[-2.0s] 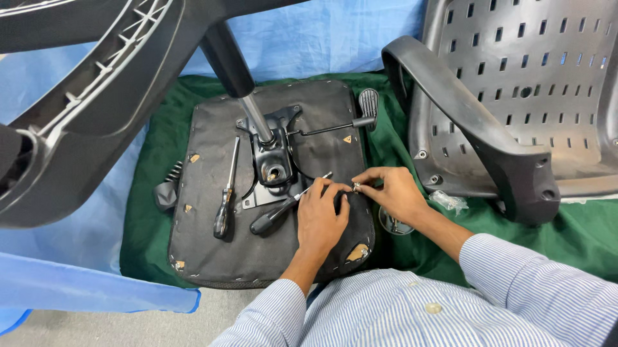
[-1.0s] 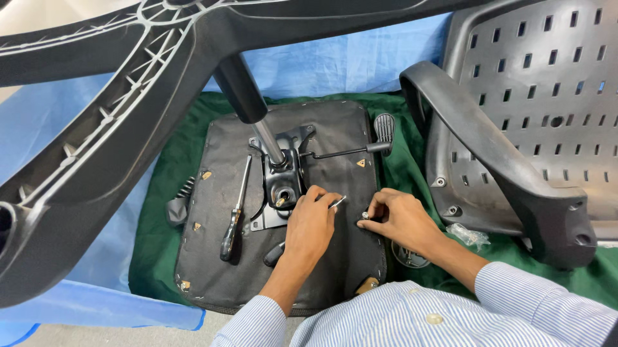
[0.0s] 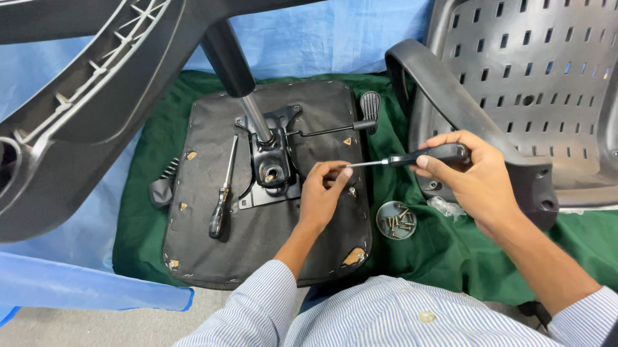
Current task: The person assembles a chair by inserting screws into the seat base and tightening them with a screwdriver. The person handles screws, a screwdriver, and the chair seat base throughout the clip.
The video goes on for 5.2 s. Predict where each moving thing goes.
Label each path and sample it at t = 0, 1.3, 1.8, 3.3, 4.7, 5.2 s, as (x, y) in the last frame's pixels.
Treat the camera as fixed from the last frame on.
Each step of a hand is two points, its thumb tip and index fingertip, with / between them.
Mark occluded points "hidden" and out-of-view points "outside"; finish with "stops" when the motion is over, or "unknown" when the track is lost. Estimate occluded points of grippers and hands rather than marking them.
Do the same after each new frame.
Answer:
black-handled screwdriver: (413, 158) (380, 162) (357, 157) (353, 156) (352, 159) (344, 148)
left hand: (349, 171)/(348, 165) (356, 188)/(349, 184) (357, 190)/(351, 184) (354, 190)/(350, 183) (355, 193)/(352, 184) (351, 200)/(347, 189)
right hand: (424, 163)/(425, 150) (380, 176)/(372, 159) (357, 165)/(352, 141) (353, 146)/(338, 136) (330, 150)/(325, 136) (335, 157)/(338, 112)

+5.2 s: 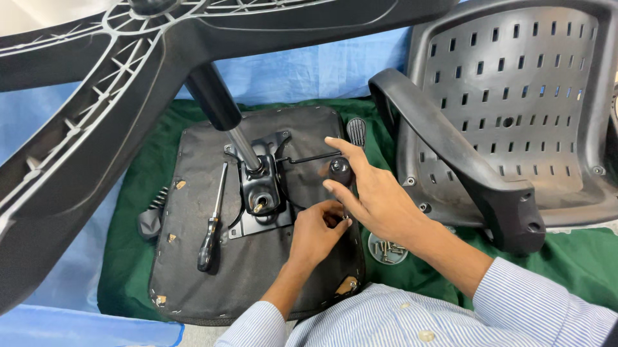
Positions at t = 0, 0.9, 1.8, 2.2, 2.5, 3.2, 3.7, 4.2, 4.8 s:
black-handled screwdriver: (341, 177) (370, 175) (359, 179) (360, 183) (365, 178) (380, 190) (349, 180) (343, 183) (352, 189)
left hand: (347, 223)/(343, 212) (383, 180)/(386, 178) (357, 174)/(371, 180) (362, 166)/(365, 192) (368, 155)/(367, 183) (400, 160)/(382, 183) (343, 139)/(355, 176) (325, 146)/(352, 189) (334, 175)/(363, 198)
right hand: (332, 186)/(333, 142) (347, 207)/(345, 193) (347, 217)/(354, 210) (346, 213)/(355, 207) (345, 211)/(356, 208) (342, 215)/(353, 197) (341, 218)/(351, 212) (352, 212)/(332, 159) (349, 194)/(344, 175)

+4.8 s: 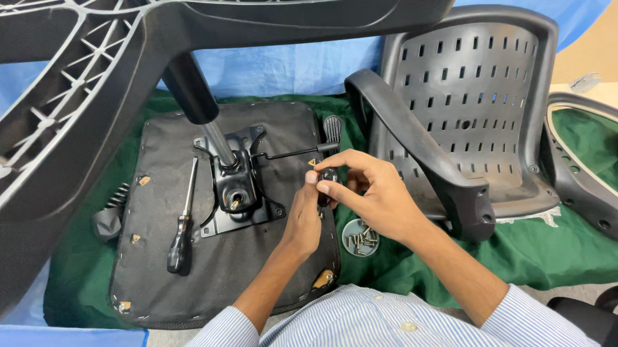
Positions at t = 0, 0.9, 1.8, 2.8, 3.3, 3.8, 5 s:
black-handled screwdriver: (326, 183) (335, 171) (334, 181) (319, 169) (325, 172) (317, 177) (326, 179)
left hand: (309, 170)/(336, 193) (344, 179)/(333, 159) (332, 185)/(339, 155) (330, 168)/(328, 150) (336, 170)/(338, 154) (306, 158)/(325, 156) (334, 183)/(335, 165)
right hand: (323, 188)/(318, 170) (323, 170)/(327, 161) (317, 191)/(329, 168) (313, 224)/(308, 207) (316, 212)/(321, 206) (312, 217)/(318, 210) (338, 219)/(334, 207)

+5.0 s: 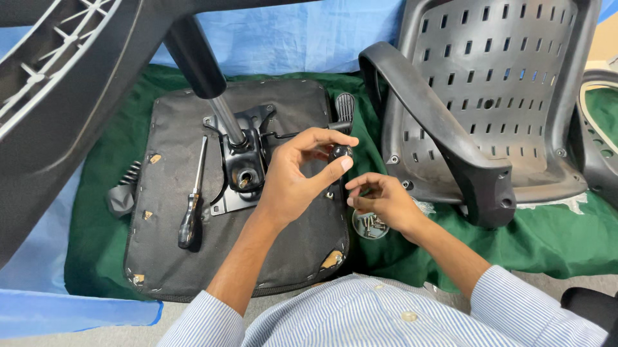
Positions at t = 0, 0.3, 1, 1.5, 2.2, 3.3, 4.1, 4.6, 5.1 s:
black-handled screwdriver: (339, 160) (333, 164) (334, 170) (321, 181) (328, 169) (330, 169) (330, 159) (316, 158) (338, 171)
left hand: (348, 164)/(350, 145) (332, 162)/(343, 149) (333, 204)/(331, 191) (331, 193)/(322, 191) (332, 194)/(323, 179) (331, 201)/(324, 189) (320, 174)/(322, 150) (338, 150)/(329, 144) (362, 170)/(355, 145)
right hand: (350, 203)/(346, 190) (354, 170)/(346, 154) (324, 175)/(319, 161) (308, 174)/(320, 164) (331, 161)/(332, 142) (317, 160)/(342, 147) (328, 164)/(326, 138) (326, 187)/(324, 153) (324, 202)/(322, 188)

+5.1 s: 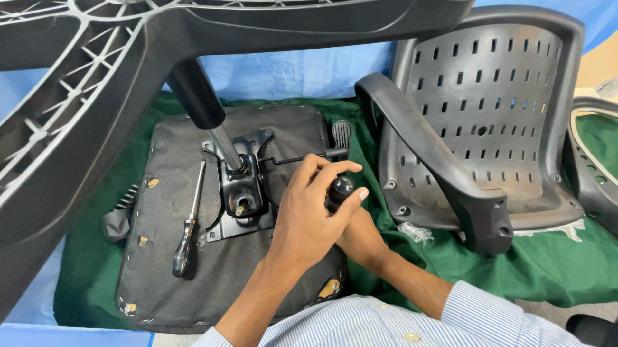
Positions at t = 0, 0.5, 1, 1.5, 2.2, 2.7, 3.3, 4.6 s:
black-handled screwdriver: (339, 192) (347, 193) (333, 194) (345, 188) (339, 181) (335, 178) (343, 188) (342, 195)
left hand: (363, 194)/(356, 169) (355, 200)/(362, 179) (352, 183)/(342, 188) (365, 178)/(359, 174) (356, 168)/(352, 186) (354, 160)/(351, 169) (323, 153)/(352, 190) (330, 223)/(333, 212)
right hand: (323, 222)/(321, 207) (329, 219)/(334, 213) (327, 225)/(330, 218) (327, 225)/(334, 215) (328, 224)/(329, 211) (325, 231)/(328, 215) (350, 204)/(348, 170) (350, 203)/(336, 180)

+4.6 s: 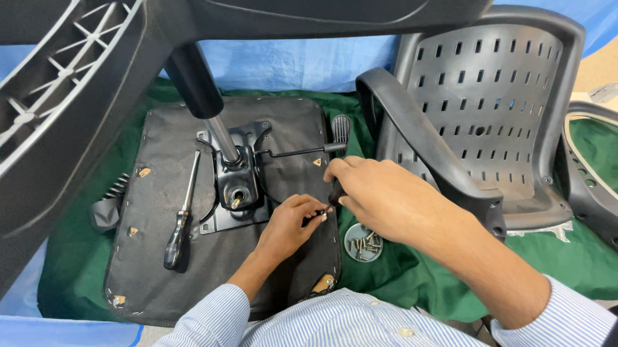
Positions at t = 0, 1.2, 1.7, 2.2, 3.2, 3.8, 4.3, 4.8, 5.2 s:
black-handled screwdriver: (337, 190) (343, 176) (334, 182) (329, 184) (334, 181) (344, 184) (342, 179) (343, 182) (353, 191)
left hand: (324, 219)/(327, 208) (326, 220)/(326, 202) (325, 218)/(327, 208) (325, 218)/(323, 207) (323, 220)/(323, 202) (361, 163)/(354, 182) (369, 175)/(347, 175) (365, 181)/(353, 178) (372, 196)/(368, 182)
right hand: (344, 198)/(331, 175) (341, 185)/(341, 170) (328, 192)/(331, 168) (322, 195)/(335, 170) (330, 164)/(330, 161) (322, 213)/(312, 202) (319, 217)/(317, 197) (322, 224)/(325, 215) (319, 215)/(328, 180)

